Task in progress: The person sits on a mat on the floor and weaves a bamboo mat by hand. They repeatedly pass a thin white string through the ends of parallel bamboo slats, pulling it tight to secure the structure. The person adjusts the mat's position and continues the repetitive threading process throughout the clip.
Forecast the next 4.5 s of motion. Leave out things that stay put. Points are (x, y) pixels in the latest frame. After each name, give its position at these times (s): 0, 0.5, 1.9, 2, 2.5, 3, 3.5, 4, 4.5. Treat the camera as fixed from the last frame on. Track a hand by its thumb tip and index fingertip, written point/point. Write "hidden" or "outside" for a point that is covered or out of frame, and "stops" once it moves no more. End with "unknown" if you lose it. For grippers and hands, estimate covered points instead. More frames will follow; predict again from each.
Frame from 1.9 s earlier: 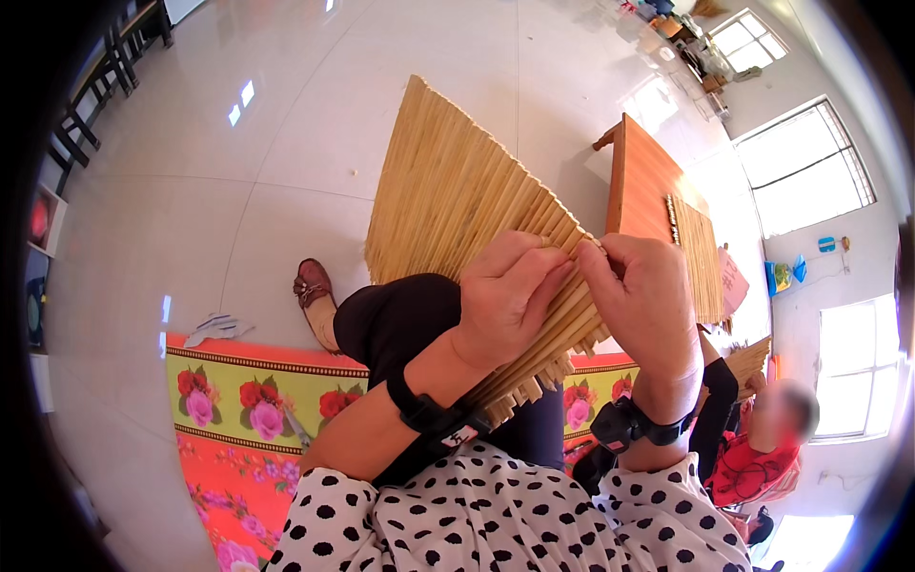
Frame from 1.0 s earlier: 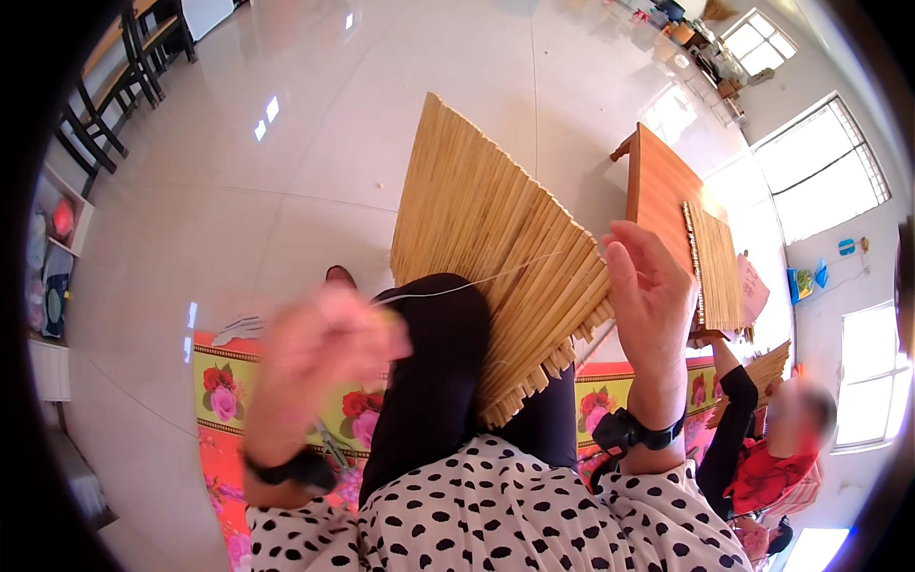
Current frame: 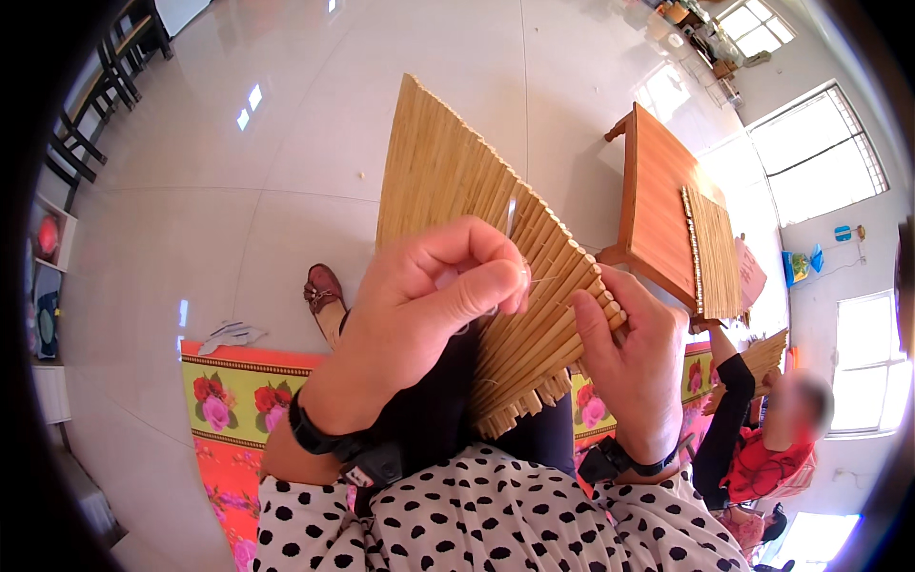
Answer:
bamboo slat mat: (479, 222) (473, 219) (499, 253) (488, 256) (476, 240) (475, 238) (472, 235) (449, 257) (461, 270)
thin white string: (543, 279) (536, 280) (456, 271) (426, 265) (375, 302) (381, 303) (395, 301) hidden hidden
sewing needle: (526, 277) (518, 279) hidden hidden (544, 307) (558, 296) (497, 317) (429, 339) hidden
left hand: (515, 262)/(496, 289) (512, 300)/(496, 305) (438, 228)/(437, 227) (355, 200)/(351, 197) (512, 322)/(510, 311) (514, 320)/(538, 296) (526, 327)/(540, 307) (402, 355)/(407, 347) (338, 379)/(353, 360)
right hand: (576, 300)/(592, 274) (578, 306)/(594, 283) (606, 237)/(614, 271) (642, 239)/(608, 271) (566, 337)/(588, 297) (568, 336)/(589, 304) (558, 343)/(580, 310) (472, 386)/(500, 323) (472, 418)/(481, 367)

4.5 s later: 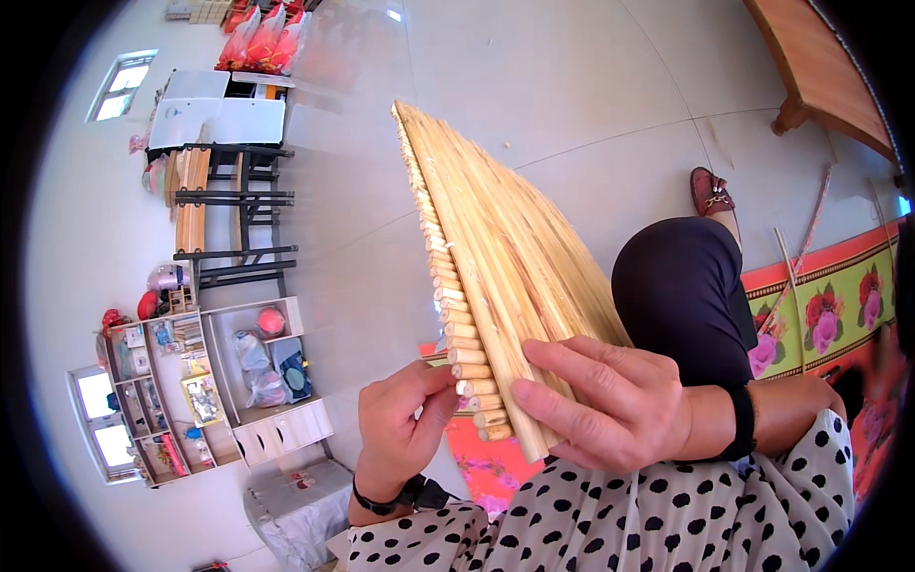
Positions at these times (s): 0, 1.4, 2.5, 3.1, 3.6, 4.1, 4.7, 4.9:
bamboo slat mat: (508, 272) (520, 247) (544, 215) (547, 214) (545, 217) (543, 216) (524, 226) (522, 230)
thin white string: hidden (491, 318) (566, 271) (578, 269) (573, 271) (571, 270) stops
sewing needle: hidden (533, 342) (597, 281) (606, 284) (607, 285) (605, 288) (586, 296) (580, 299)
left hand: (450, 386)/(455, 370) (514, 367)/(500, 354) (571, 319)/(570, 291) (577, 323)/(578, 295) (576, 326)/(576, 298) (574, 331)/(576, 301) (565, 314)/(562, 304) (559, 319)/(560, 307)
right hand: (559, 416)/(520, 382) (600, 375)/(595, 328) (672, 307)/(691, 249) (672, 310)/(694, 254) (668, 312)/(690, 256) (665, 314)/(687, 259) (642, 332)/(651, 271) (639, 333)/(643, 277)

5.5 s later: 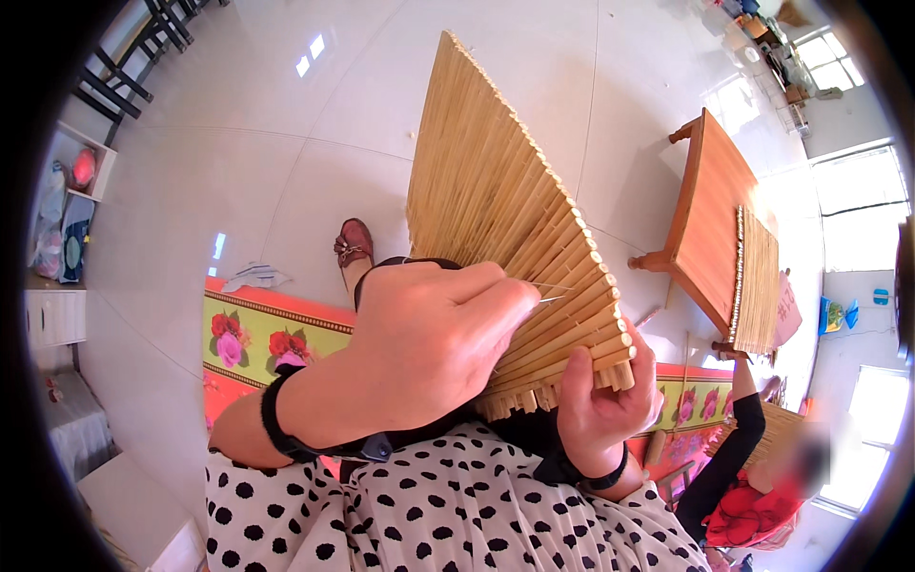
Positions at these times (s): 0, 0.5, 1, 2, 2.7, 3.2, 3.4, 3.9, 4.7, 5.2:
bamboo slat mat: (503, 229) (500, 222) (499, 224) (501, 238) (525, 246) (524, 242) (522, 240) (523, 243) (542, 246) (532, 245)
thin white string: (540, 283) (546, 287) (541, 286) (430, 258) hidden hidden hidden hidden hidden hidden
sewing needle: (550, 299) (561, 303) (561, 305) (465, 327) hidden hidden hidden hidden hidden (465, 294)
left hand: (509, 310)/(522, 302) (519, 317)/(537, 304) (520, 323)/(539, 305) (427, 342)/(435, 333) (394, 333)/(410, 327) (408, 330)/(420, 318) (404, 329)/(419, 316) (408, 326)/(421, 317) (421, 317)/(424, 315) (388, 318)/(414, 286)
right hand: (572, 347)/(612, 314) (574, 349)/(615, 317) (572, 351)/(614, 318) (505, 370)/(549, 325) (509, 394)/(533, 343) (506, 389)/(536, 340) (517, 389)/(535, 340) (505, 387)/(530, 341) (508, 383)/(545, 328) (489, 391)/(525, 336)

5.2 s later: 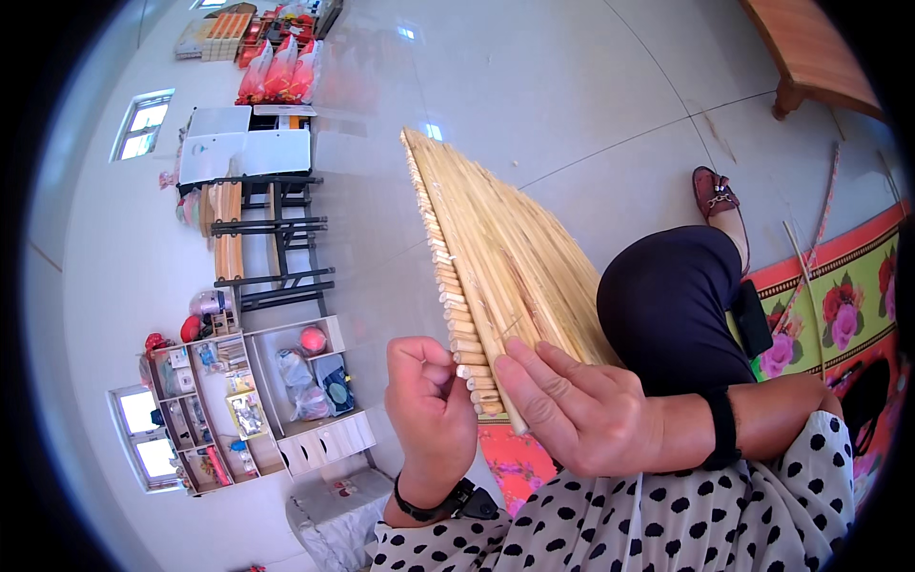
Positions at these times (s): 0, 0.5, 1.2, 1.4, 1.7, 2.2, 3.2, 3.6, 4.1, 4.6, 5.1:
bamboo slat mat: (503, 272) (504, 285) (450, 316) (490, 298) (480, 216) (474, 206) (633, 216) (613, 255) (551, 244) (505, 282) (478, 294)
sewing needle: (512, 325) (526, 307) (476, 304) (463, 303) hidden hidden hidden hidden hidden (556, 396) (543, 400)
left hand: (456, 370)/(440, 351) (460, 381)/(449, 351) (441, 304)/(436, 268) (454, 310)/(441, 266) (473, 325)/(436, 264) (515, 361)/(458, 287) (618, 355)/(612, 318) (659, 348)/(657, 314) (642, 328)/(633, 319) (541, 373)/(533, 364) (579, 390)/(564, 383)
right hand: (531, 404)/(510, 359) (531, 398)/(505, 357) (534, 379)/(483, 355) (535, 365)/(483, 364) (667, 344)/(666, 317) (636, 321)/(621, 281) (717, 237)/(728, 253) (676, 182)/(695, 203) (637, 261)/(656, 260) (576, 384)/(585, 296) (569, 398)/(510, 355)

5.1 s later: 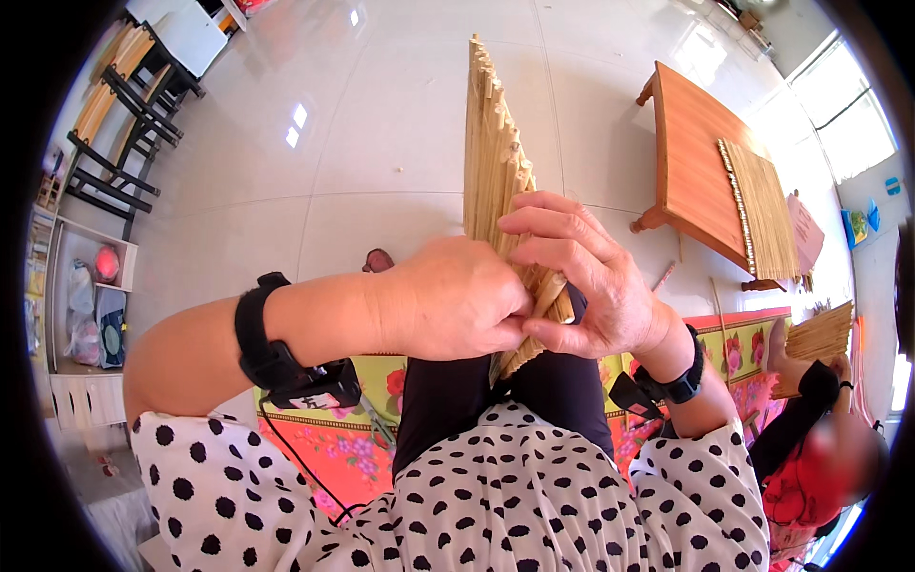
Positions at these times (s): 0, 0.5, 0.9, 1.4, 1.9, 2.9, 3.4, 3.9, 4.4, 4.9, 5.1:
bamboo slat mat: (500, 200) (500, 200) (506, 218) (507, 221) (503, 217) (503, 219) (513, 218) (516, 223) (513, 208) stops
thin white string: hidden (508, 326) (510, 310) (394, 304) (531, 312) (368, 308) (386, 301) (465, 300) (402, 273) stops
sewing needle: (492, 325) (466, 336) (467, 305) hidden hidden (282, 289) (376, 301) (467, 311) (541, 318) (540, 319) hidden
left hand: (515, 327)/(490, 326) (422, 342)/(401, 342) (438, 309)/(435, 301) (206, 257)/(216, 253) (511, 330)/(515, 300) (270, 291)/(268, 292) (280, 285)/(275, 289) (436, 315)/(438, 291) (504, 341)/(518, 319) stops
right hand: (529, 319)/(519, 254) (538, 308)/(529, 274) (548, 297)/(542, 246) (560, 298)/(579, 232) (555, 300)/(581, 226) (551, 301)/(565, 300) (563, 311)/(570, 308) (553, 335)/(582, 295) (558, 330)/(583, 312) (556, 331)/(576, 312) (554, 335)/(568, 311)

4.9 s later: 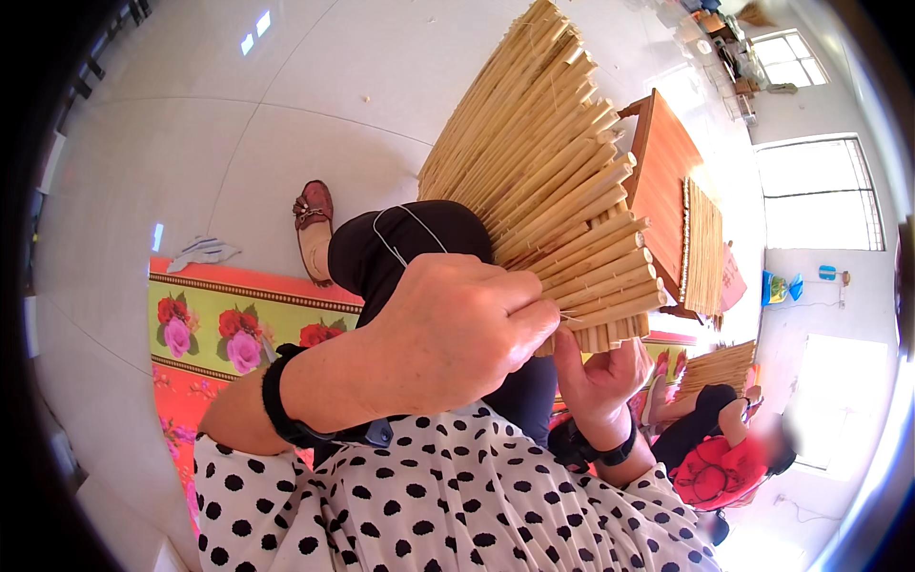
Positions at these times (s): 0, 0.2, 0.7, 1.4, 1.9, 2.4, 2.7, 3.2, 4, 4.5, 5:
bamboo slat mat: (540, 186) (543, 186) (493, 168) (508, 173) (524, 174) (556, 167) (566, 161) (567, 158) (568, 161) (564, 161) (557, 170)
left hand: (516, 330)/(544, 313) (519, 327)/(543, 313) (400, 291)/(410, 281) (356, 319)/(359, 287) (357, 320)/(347, 282) (406, 281)/(406, 271) (440, 258)/(429, 255) (416, 258)/(415, 246) (437, 241)/(447, 208) (445, 261)/(452, 212) (461, 311)/(495, 267)
right hand: (554, 327)/(584, 312) (552, 330)/(577, 309) (471, 317)/(514, 256) (464, 356)/(519, 263) (471, 344)/(539, 255) (494, 324)/(572, 238) (496, 312)/(581, 225) (498, 311)/(583, 222) (505, 313)/(582, 223) (498, 322)/(576, 230) (514, 331)/(558, 273)

